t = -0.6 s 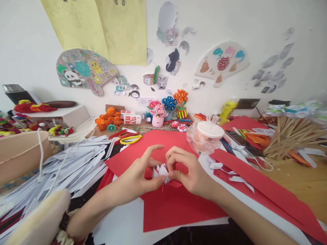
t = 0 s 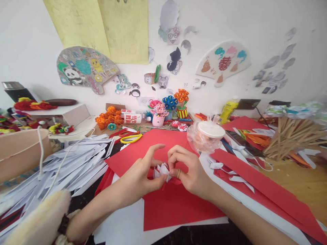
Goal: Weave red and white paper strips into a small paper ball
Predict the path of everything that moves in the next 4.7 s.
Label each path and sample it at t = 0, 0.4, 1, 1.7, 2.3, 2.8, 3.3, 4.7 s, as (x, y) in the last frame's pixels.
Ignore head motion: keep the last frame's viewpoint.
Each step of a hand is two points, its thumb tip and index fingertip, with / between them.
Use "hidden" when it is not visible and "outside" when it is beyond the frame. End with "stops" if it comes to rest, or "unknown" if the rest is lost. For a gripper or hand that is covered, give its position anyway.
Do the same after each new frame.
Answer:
red and white woven paper ball: (162, 173) (163, 174) (163, 170) (170, 165) (170, 159) (165, 156) stops
left hand: (167, 176)/(167, 149) (167, 176)/(169, 150) (166, 178)/(170, 146) (163, 168)/(171, 160) (164, 165)/(166, 154) (161, 162)/(162, 148) (162, 163)/(164, 150) (163, 160)/(161, 160)
right hand: (169, 168)/(175, 173) (170, 168)/(174, 174) (163, 177)/(165, 147) (164, 179)/(171, 159) (168, 169)/(168, 150) (169, 161)/(167, 148) (168, 165)/(166, 147) (170, 164)/(163, 153)

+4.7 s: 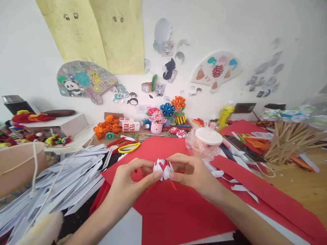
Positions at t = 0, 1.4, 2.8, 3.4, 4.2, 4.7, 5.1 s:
red and white woven paper ball: (163, 169) (165, 177) (167, 177) (168, 178) (169, 175) (171, 175) (172, 173)
left hand: (161, 172)/(159, 171) (161, 181)/(162, 174) (165, 190)/(154, 183) (167, 191)/(160, 177) (167, 187)/(164, 166) (167, 189)/(166, 172) (164, 183)/(170, 166)
right hand: (168, 176)/(161, 164) (169, 190)/(166, 171) (165, 188)/(166, 163) (175, 176)/(171, 166) (178, 174)/(174, 165) (176, 176)/(176, 166) (172, 180)/(176, 165)

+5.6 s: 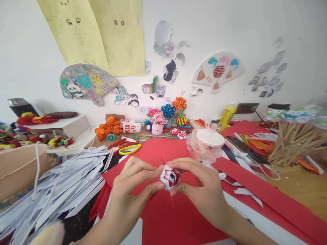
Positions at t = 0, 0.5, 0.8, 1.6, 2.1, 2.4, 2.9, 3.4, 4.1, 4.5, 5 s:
red and white woven paper ball: (170, 177) (168, 178) (170, 177) (171, 179) (170, 176) (171, 177) (170, 176) (173, 178) (172, 176) (168, 169) (166, 167)
left hand: (163, 183)/(165, 177) (159, 179)/(164, 180) (162, 183)/(166, 181) (165, 183)/(163, 187) (163, 183)/(167, 176) (164, 186)/(166, 172) (165, 185)/(169, 168) (168, 185)/(170, 172) (170, 185)/(171, 170) (166, 179)/(164, 162) (159, 176)/(158, 166)
right hand: (168, 186)/(170, 168) (165, 190)/(164, 168) (166, 191)/(167, 169) (168, 191)/(165, 172) (170, 187)/(173, 157) (173, 185)/(174, 168) (178, 180)/(173, 169) (179, 179)/(174, 171) (175, 182)/(173, 170) (173, 176)/(174, 159) (169, 177)/(170, 158)

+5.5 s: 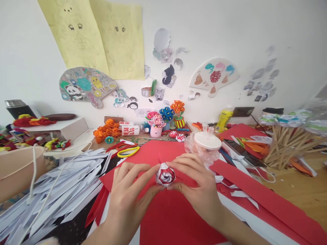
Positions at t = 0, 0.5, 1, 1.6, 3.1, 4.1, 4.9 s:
red and white woven paper ball: (166, 175) (167, 176) (162, 185) (163, 192) (162, 176) (161, 177) (165, 177)
left hand: (158, 180)/(161, 167) (160, 181)/(162, 171) (155, 168)/(158, 169) (158, 172)/(157, 180) (160, 182)/(163, 170) (158, 184)/(164, 168) (160, 184)/(161, 172)
right hand: (167, 182)/(167, 164) (167, 183)/(166, 166) (163, 191)/(160, 174) (167, 193)/(157, 181) (165, 187)/(165, 172) (165, 192)/(164, 166) (166, 190)/(166, 163)

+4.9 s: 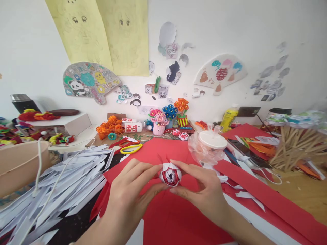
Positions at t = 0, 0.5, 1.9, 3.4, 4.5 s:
red and white woven paper ball: (170, 175) (172, 176) (167, 179) (163, 176) (165, 173)
left hand: (165, 182)/(167, 170) (165, 181)/(166, 169) (160, 177)/(159, 174) (162, 181)/(164, 168) (170, 190)/(160, 166)
right hand: (171, 188)/(171, 161) (170, 188)/(167, 169) (169, 193)/(162, 165) (172, 182)/(173, 147) (173, 183)/(166, 156)

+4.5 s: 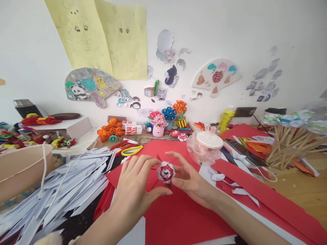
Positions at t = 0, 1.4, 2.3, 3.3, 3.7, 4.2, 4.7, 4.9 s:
red and white woven paper ball: (166, 172) (168, 166) (162, 173) (160, 174) (161, 174) (160, 176) (165, 178) (165, 175)
left hand: (170, 188)/(161, 166) (174, 188)/(169, 180) (165, 190)/(163, 191) (164, 192)/(164, 192) (163, 182)/(166, 190) (164, 182)/(165, 185) (163, 183)/(166, 191) (163, 181)/(166, 187)
right hand: (172, 181)/(166, 156) (173, 165)/(173, 168) (166, 195)/(175, 187) (171, 192)/(174, 201) (173, 182)/(170, 188) (172, 178)/(167, 186) (177, 186)/(172, 192) (172, 183)/(170, 179)

